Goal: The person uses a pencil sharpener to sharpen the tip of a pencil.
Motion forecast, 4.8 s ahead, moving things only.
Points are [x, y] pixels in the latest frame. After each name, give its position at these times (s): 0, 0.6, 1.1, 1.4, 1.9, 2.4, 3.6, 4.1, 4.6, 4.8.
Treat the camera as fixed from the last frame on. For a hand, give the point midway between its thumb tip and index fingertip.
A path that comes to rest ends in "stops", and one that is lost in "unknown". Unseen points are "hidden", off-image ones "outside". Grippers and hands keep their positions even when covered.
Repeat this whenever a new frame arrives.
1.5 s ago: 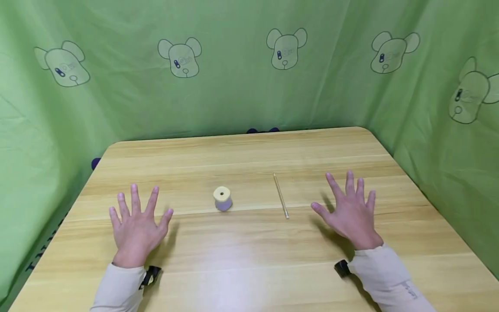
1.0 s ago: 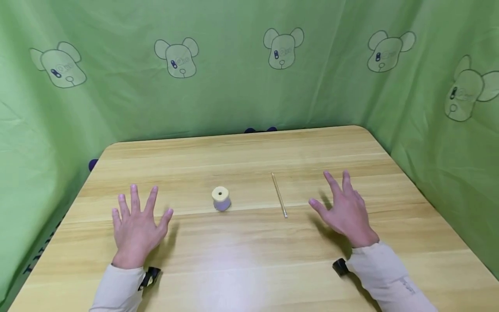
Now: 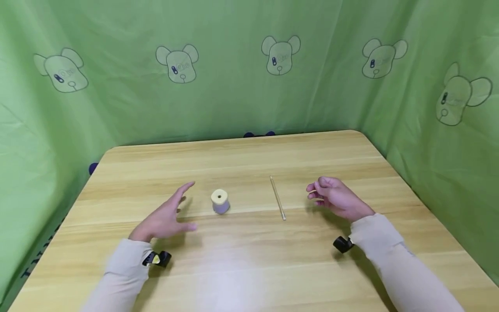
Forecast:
purple and yellow pencil sharpener: [221, 201] [221, 201] [221, 201] [221, 201] [221, 201] [222, 201] [220, 194] [215, 192] [212, 189] [211, 188]
yellow wooden pencil: [278, 198] [278, 198] [278, 198] [278, 198] [278, 198] [278, 198] [281, 189] [284, 180] [279, 172] [276, 173]
left hand: [208, 204] [225, 194] [233, 195] [236, 196] [237, 200] [237, 199] [237, 196] [232, 193] [230, 191] [229, 188]
right hand: [329, 187] [309, 190] [303, 188] [294, 189] [289, 194] [287, 195] [292, 190] [294, 180] [291, 173] [287, 172]

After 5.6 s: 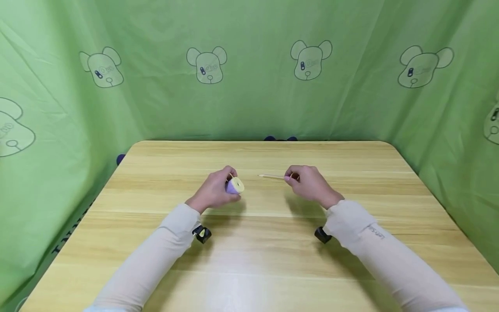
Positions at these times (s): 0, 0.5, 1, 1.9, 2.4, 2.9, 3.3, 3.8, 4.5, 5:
purple and yellow pencil sharpener: [235, 186] [239, 185] [244, 188] [245, 185] [245, 187] [246, 188] [248, 186] [247, 182] [250, 185] [251, 184]
yellow wooden pencil: [284, 179] [277, 181] [272, 186] [272, 186] [273, 187] [273, 188] [274, 185] stops
left hand: [251, 188] [257, 187] [263, 188] [266, 187] [267, 187] [269, 187] [271, 188] [270, 184] [272, 189] [273, 188]
right hand: [296, 179] [291, 182] [288, 187] [292, 187] stops

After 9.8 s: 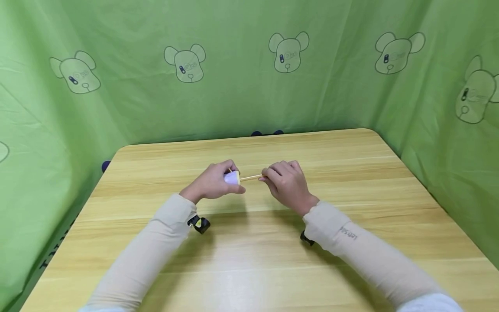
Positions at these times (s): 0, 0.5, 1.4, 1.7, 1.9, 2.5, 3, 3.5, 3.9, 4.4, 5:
purple and yellow pencil sharpener: [232, 178] [233, 180] [237, 181] [238, 181] [237, 181] [240, 184] [239, 179] [241, 178] [242, 178] [241, 179] [236, 179]

